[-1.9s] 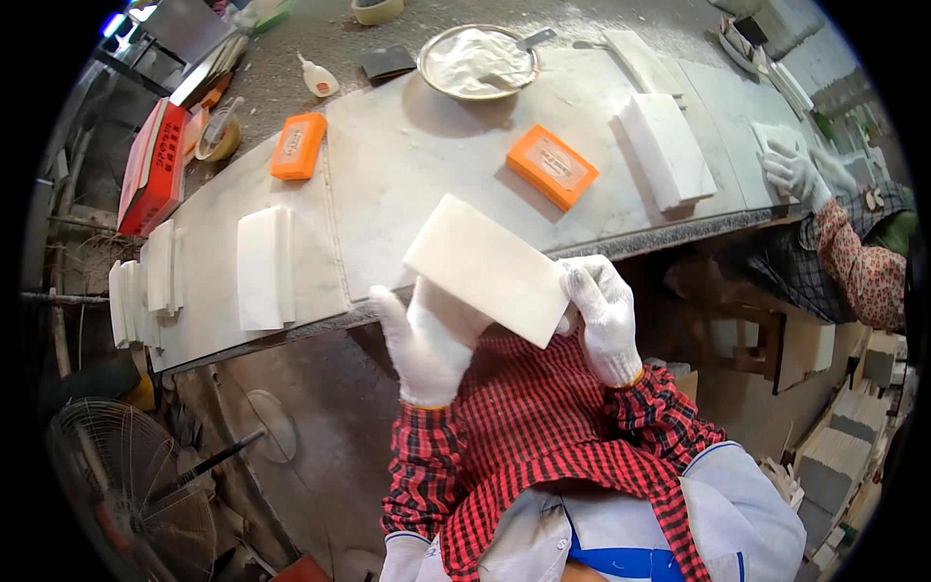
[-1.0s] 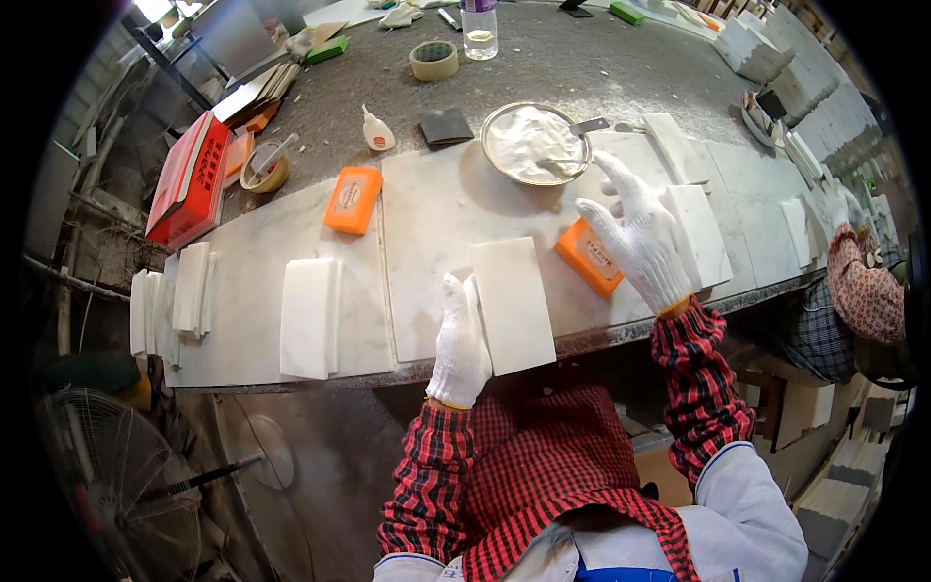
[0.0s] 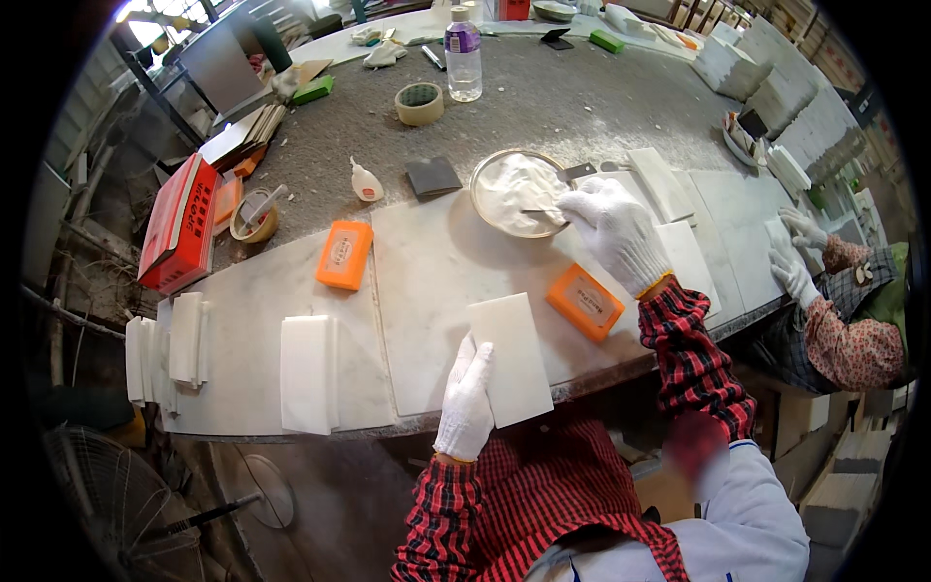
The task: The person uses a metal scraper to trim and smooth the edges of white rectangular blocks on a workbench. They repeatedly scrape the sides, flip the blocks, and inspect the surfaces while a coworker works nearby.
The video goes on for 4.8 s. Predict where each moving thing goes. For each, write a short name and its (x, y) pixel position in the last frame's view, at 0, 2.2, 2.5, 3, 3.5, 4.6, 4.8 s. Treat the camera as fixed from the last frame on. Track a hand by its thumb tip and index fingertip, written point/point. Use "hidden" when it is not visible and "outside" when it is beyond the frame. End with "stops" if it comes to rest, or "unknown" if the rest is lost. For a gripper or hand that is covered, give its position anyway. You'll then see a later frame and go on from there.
white rectangular stone tile: (511, 359) (514, 363) (512, 363) (501, 351) (500, 346) (488, 360) (489, 360)
flat metal scraper blade: (544, 212) (538, 304) (550, 275) (592, 224) (586, 318) (544, 319) (522, 315)
orange plastic box: (585, 301) (585, 301) (585, 301) (585, 301) (582, 300) (603, 251) (603, 251)
left hand: (483, 344)/(492, 320) (488, 342)/(500, 320) (490, 345)/(498, 321) (508, 348)/(454, 300) (518, 371)/(470, 312) (494, 405)/(450, 353) (494, 404)/(453, 356)
right hand: (572, 212)/(568, 201) (570, 298)/(564, 289) (584, 270)/(578, 263) (622, 228)/(622, 209) (612, 332)/(614, 320) (568, 335)/(560, 315) (546, 328)/(538, 310)

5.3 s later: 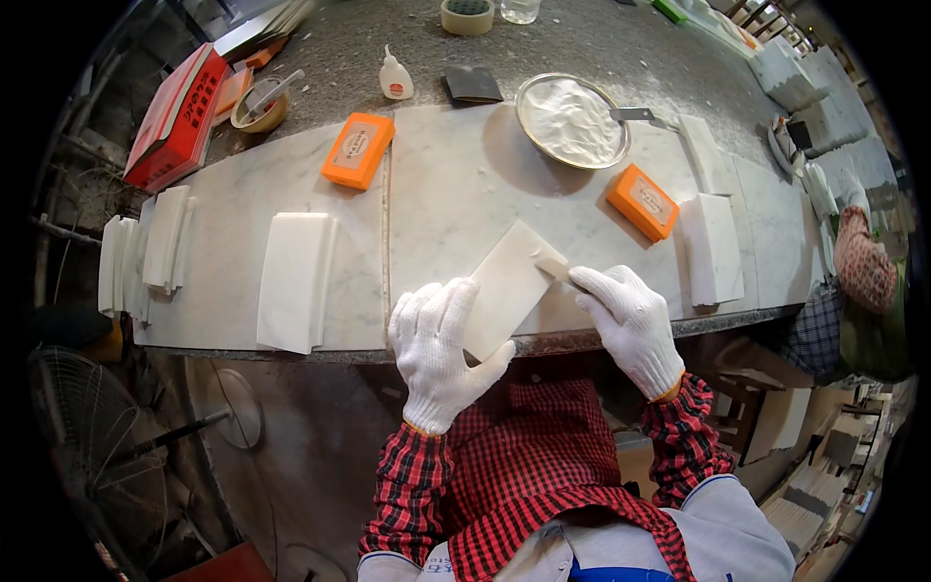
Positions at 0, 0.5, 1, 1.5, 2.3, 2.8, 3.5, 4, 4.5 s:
flat metal scraper blade: (559, 272) (546, 255) (579, 253) (601, 232) (603, 238) (598, 232) stops
small white glue bottle with red label: (396, 77) (396, 77) (396, 77) (396, 77) (386, 87) (449, 225) (497, 293) (503, 289) (505, 287)
right hand: (584, 297)/(579, 273) (575, 279)/(566, 258) (602, 279)/(594, 255) (612, 263)/(618, 240) stops

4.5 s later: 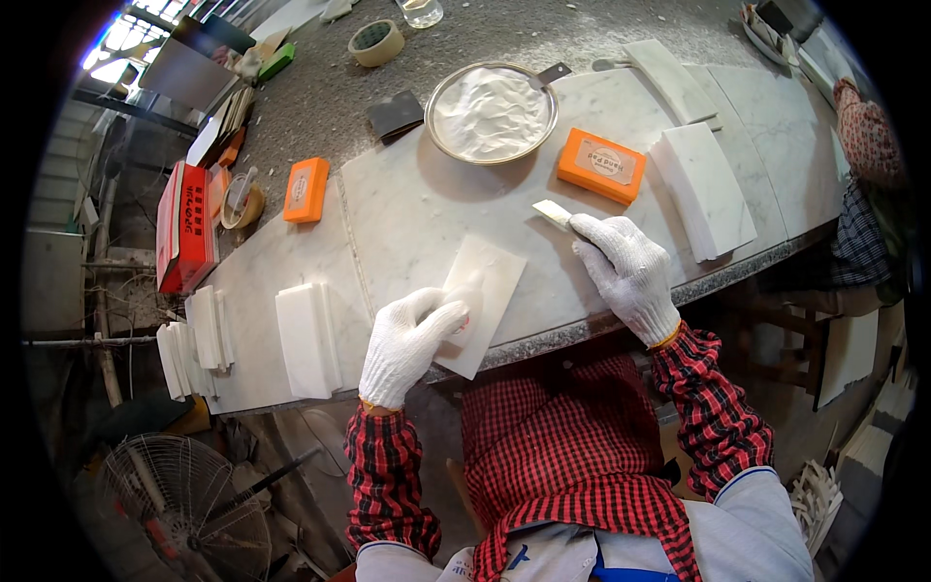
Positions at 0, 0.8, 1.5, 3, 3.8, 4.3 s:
white rectangular stone tile: (479, 304) (479, 304) (479, 304) (430, 265) (416, 129) (394, 206)
flat metal scraper blade: (557, 215) (558, 216) (560, 221) (542, 123) (552, 141) (558, 152)
small white glue bottle with red label: (457, 310) (420, 280) (352, 135) (346, 129) stops
left hand: (459, 305)/(459, 310) (417, 275)/(421, 267) (361, 141)/(339, 139) (441, 324)/(379, 230) (387, 183)/(401, 99) (391, 264)/(355, 177)
right hand: (580, 244)/(580, 219) (580, 244)/(580, 219) (582, 249)/(581, 225) (571, 119)/(557, 110) (573, 104)/(555, 77) (596, 166)/(584, 154)

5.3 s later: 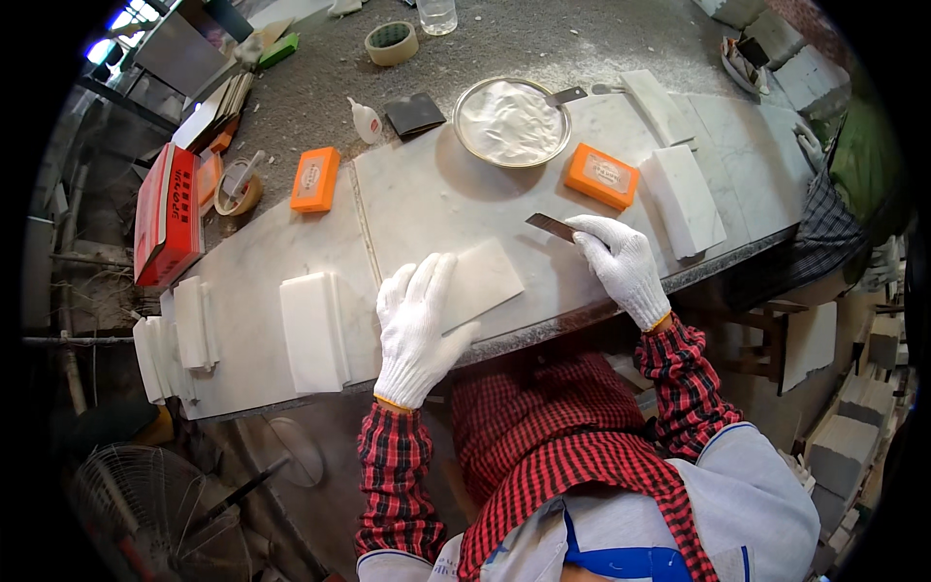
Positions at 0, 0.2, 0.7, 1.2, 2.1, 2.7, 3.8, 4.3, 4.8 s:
white rectangular stone tile: (465, 288) (466, 286) (462, 183) (477, 133) (456, 320) (466, 305) (468, 297) stops
flat metal scraper blade: (554, 227) (555, 229) (548, 137) (550, 107) (571, 241) (563, 258) (500, 266) (505, 274) (510, 274)
left hand: (467, 329)/(446, 258) (469, 325)/(447, 261) (458, 224)/(441, 132) (466, 165)/(478, 84) (458, 357)/(427, 289) (466, 337)/(460, 274) (499, 322)/(479, 261) (498, 324)/(485, 264) (501, 316)/(477, 254)
right hand: (582, 238)/(574, 225) (583, 239)/(574, 229) (566, 135)/(561, 126) (571, 123)/(563, 106) (597, 259)/(588, 233) (591, 265)/(587, 252) (530, 256)/(507, 251) (543, 274)/(513, 263) (539, 274)/(529, 256)

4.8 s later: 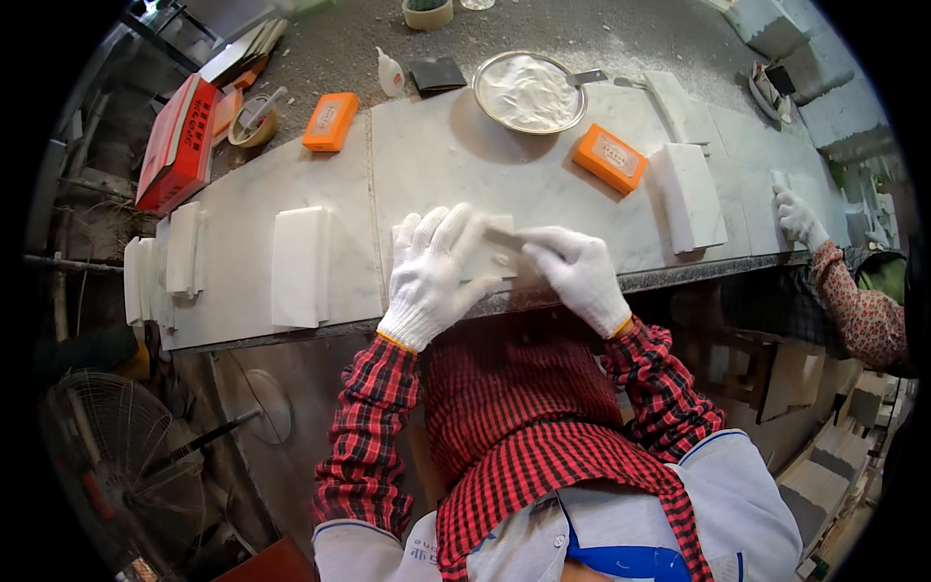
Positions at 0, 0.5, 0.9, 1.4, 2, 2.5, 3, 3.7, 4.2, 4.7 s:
flat metal scraper blade: (505, 239) (586, 222) (582, 230) (578, 217) (497, 221) (490, 220) (498, 271) (591, 187) (570, 142) (555, 134)
left hand: (489, 281)/(476, 213) (521, 335)/(533, 286) (509, 277)/(483, 205) (571, 342)/(577, 276) (468, 275)/(425, 224) (476, 277)/(428, 224) (473, 279)/(421, 224) (494, 292)/(463, 221) (497, 277)/(465, 215) (495, 277)/(464, 217)
right hand: (534, 242)/(526, 223) (606, 239)/(598, 223) (601, 249)/(596, 231) (599, 235)/(594, 217) (530, 237)/(513, 210) (528, 235)/(500, 210) (530, 285)/(513, 264) (618, 207)/(606, 191) (599, 150)/(584, 143) (582, 141)/(569, 135)

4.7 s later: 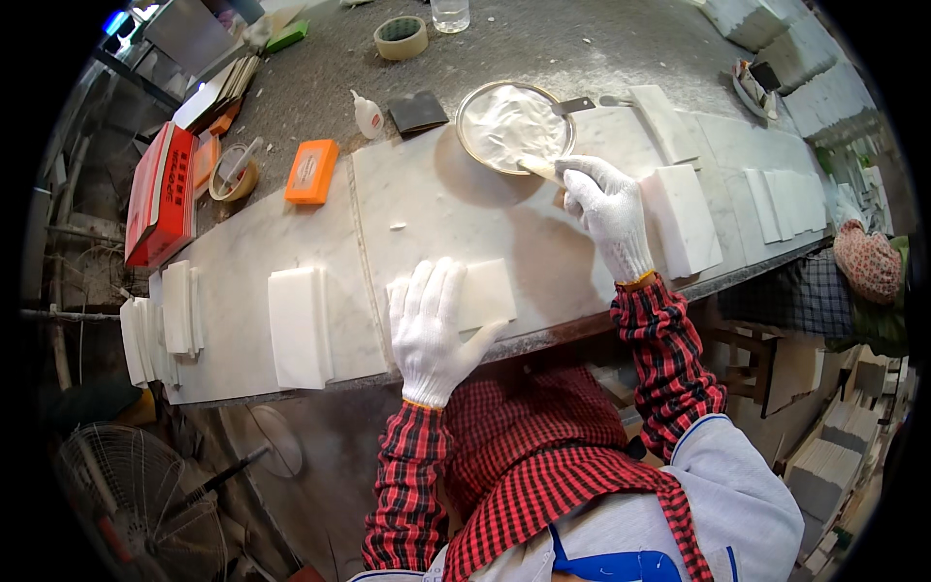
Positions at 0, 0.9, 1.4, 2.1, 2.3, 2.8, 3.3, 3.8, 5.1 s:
flat metal scraper blade: (543, 169) (531, 255) (515, 271) (542, 163) (537, 161) (534, 251) (521, 269) (532, 283) (511, 284)
right hand: (572, 175)/(558, 168) (563, 261)/(548, 253) (550, 284)/(536, 267) (567, 168)/(555, 161) (564, 168)/(551, 161) (565, 254)/(551, 246) (547, 276)/(535, 262) (557, 294)/(546, 278) (543, 306)/(532, 290)

